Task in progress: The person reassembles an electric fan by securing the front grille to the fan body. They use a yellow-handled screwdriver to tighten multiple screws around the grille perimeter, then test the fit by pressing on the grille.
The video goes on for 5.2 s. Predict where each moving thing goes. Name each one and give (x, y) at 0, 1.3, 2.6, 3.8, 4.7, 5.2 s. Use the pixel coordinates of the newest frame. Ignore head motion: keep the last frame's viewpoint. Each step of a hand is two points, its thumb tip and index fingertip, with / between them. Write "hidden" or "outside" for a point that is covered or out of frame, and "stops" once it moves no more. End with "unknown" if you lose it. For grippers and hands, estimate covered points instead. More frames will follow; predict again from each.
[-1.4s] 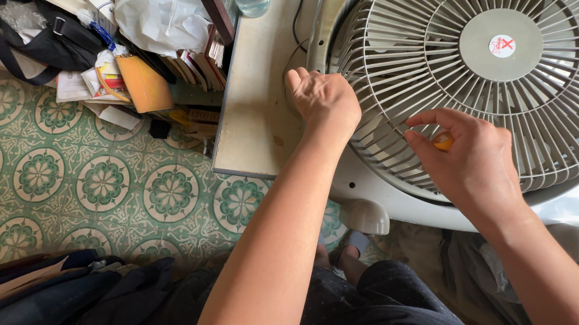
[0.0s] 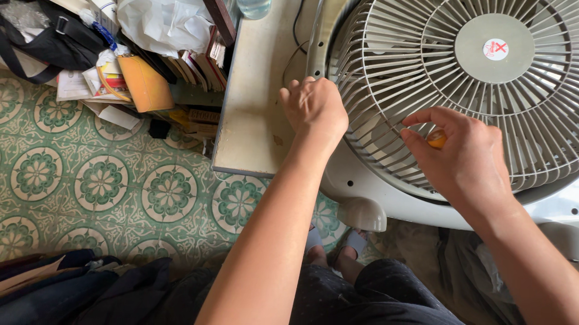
yellow-handled screwdriver: (437, 139) (472, 63) (346, 90) (316, 123) (322, 127) (320, 130)
left hand: (326, 107)/(331, 106) (353, 149)/(315, 102) (354, 101)/(337, 92) (323, 126)/(309, 110) (330, 129)/(318, 115) (326, 131)/(314, 118)
right hand: (406, 134)/(411, 121) (464, 48)/(475, 34) (411, 92)/(426, 48) (370, 145)/(404, 87) (369, 145)/(400, 89) (369, 145)/(399, 90)

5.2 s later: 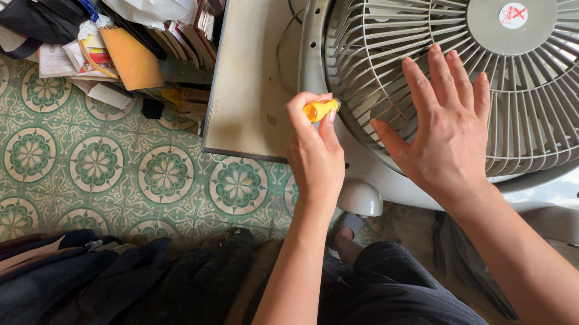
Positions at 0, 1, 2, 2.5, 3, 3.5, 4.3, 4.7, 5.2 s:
yellow-handled screwdriver: (321, 109) (325, 108) (325, 106) (322, 107) (324, 103) (328, 98) (325, 98) stops
left hand: (328, 111)/(315, 96) (331, 110)/(319, 94) (331, 107)/(320, 93) (329, 108)/(316, 93) (330, 106)/(318, 89) (336, 99)/(324, 83) (339, 94)/(316, 85) (337, 93)/(314, 83) (336, 98)/(315, 85)

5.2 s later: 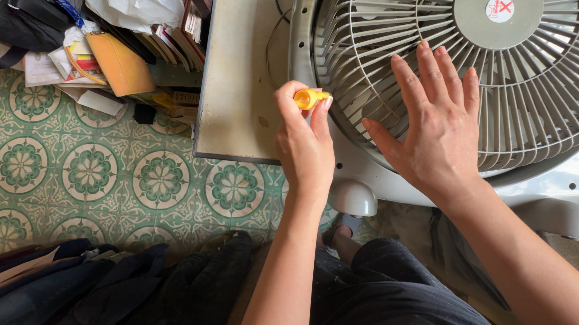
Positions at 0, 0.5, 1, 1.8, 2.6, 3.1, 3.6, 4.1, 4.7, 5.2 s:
yellow-handled screwdriver: (310, 97) (311, 98) (312, 96) (311, 98) (318, 91) (311, 91) (307, 93) (312, 91) stops
left hand: (324, 97)/(302, 84) (322, 98)/(302, 83) (323, 95)/(305, 82) (322, 97)/(305, 83) (329, 90)/(314, 76) (320, 91)/(304, 75) (318, 94)/(301, 79) (323, 92)/(306, 78) (328, 88)/(314, 72) (327, 89)/(311, 73)

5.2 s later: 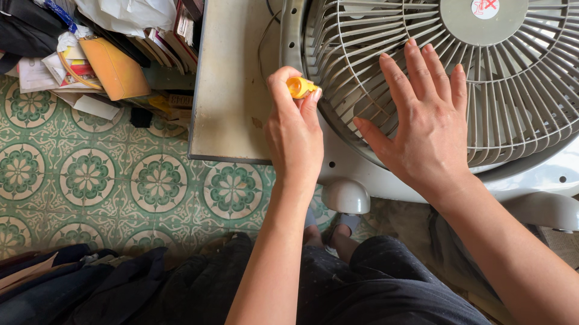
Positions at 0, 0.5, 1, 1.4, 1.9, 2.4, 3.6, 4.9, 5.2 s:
yellow-handled screwdriver: (300, 88) (301, 88) (304, 89) (308, 88) (313, 90) (314, 83) (322, 68) stops
left hand: (313, 89)/(296, 73) (313, 90)/(297, 74) (314, 90)/(299, 75) (320, 89)/(303, 73) (325, 93)/(309, 71) (330, 91)/(312, 73) (322, 85)/(314, 61) (327, 78)/(319, 66) (322, 77)/(317, 62)
right hand: (357, 122)/(386, 56) (357, 122)/(387, 55) (357, 120)/(386, 54) (357, 121)/(386, 55) (364, 118)/(391, 56) (364, 76)/(346, 49) (329, 78)/(322, 54) (310, 77)/(352, 50) (323, 84)/(311, 53)

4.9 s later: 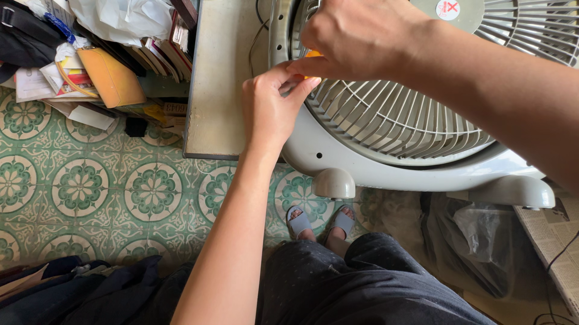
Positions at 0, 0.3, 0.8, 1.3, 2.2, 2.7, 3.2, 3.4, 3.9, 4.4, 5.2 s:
yellow-handled screwdriver: (312, 63) (311, 64) (306, 64) (307, 64) (309, 74) (311, 86) (313, 88) (313, 87) (313, 88) (313, 93) (312, 88)
left hand: (316, 77)/(308, 67) (311, 77)/(307, 64) (309, 78)/(303, 61) (308, 79)/(301, 61) (313, 84)/(304, 68) (316, 93)/(302, 79) (317, 96)/(304, 78) (316, 95)/(306, 76) (315, 93)/(309, 75) (318, 94)/(311, 81) (320, 99)/(305, 78)
right hand: (300, 75)/(338, 52) (311, 82)/(300, 54) (308, 79)/(308, 61) (306, 83)/(307, 61) (315, 82)/(305, 67) (315, 94)/(314, 73) (310, 93)/(335, 77) (306, 87)/(338, 75) (306, 110)/(324, 69) (329, 89)/(311, 78) (311, 88)/(336, 77)

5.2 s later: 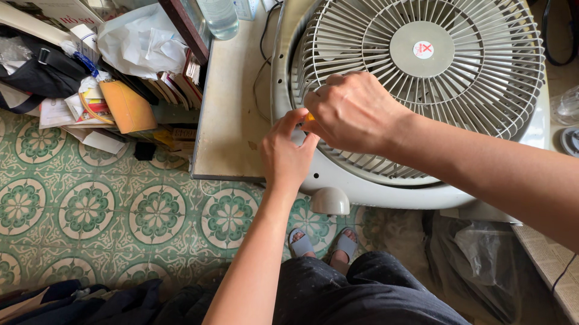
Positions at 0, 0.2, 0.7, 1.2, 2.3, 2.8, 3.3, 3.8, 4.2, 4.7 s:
yellow-handled screwdriver: (309, 118) (310, 120) (308, 120) (308, 117) (312, 122) (309, 124) (309, 114) (305, 107) stops
left hand: (317, 127)/(304, 110) (314, 127)/(304, 111) (313, 125)/(304, 113) (310, 123)/(302, 113) (316, 124)/(307, 117) (315, 123)/(303, 116) (320, 118)/(304, 111) (283, 137)/(273, 111) (279, 134)/(278, 116) (294, 140)/(285, 114)
right hand: (308, 118)/(329, 110) (306, 125)/(331, 115) (301, 122)/(334, 119) (294, 125)/(329, 118) (355, 124)/(373, 64) (355, 150)/(378, 118) (316, 117)/(296, 108) (313, 110)/(294, 100) (305, 107)/(296, 100) (305, 111)/(309, 93)

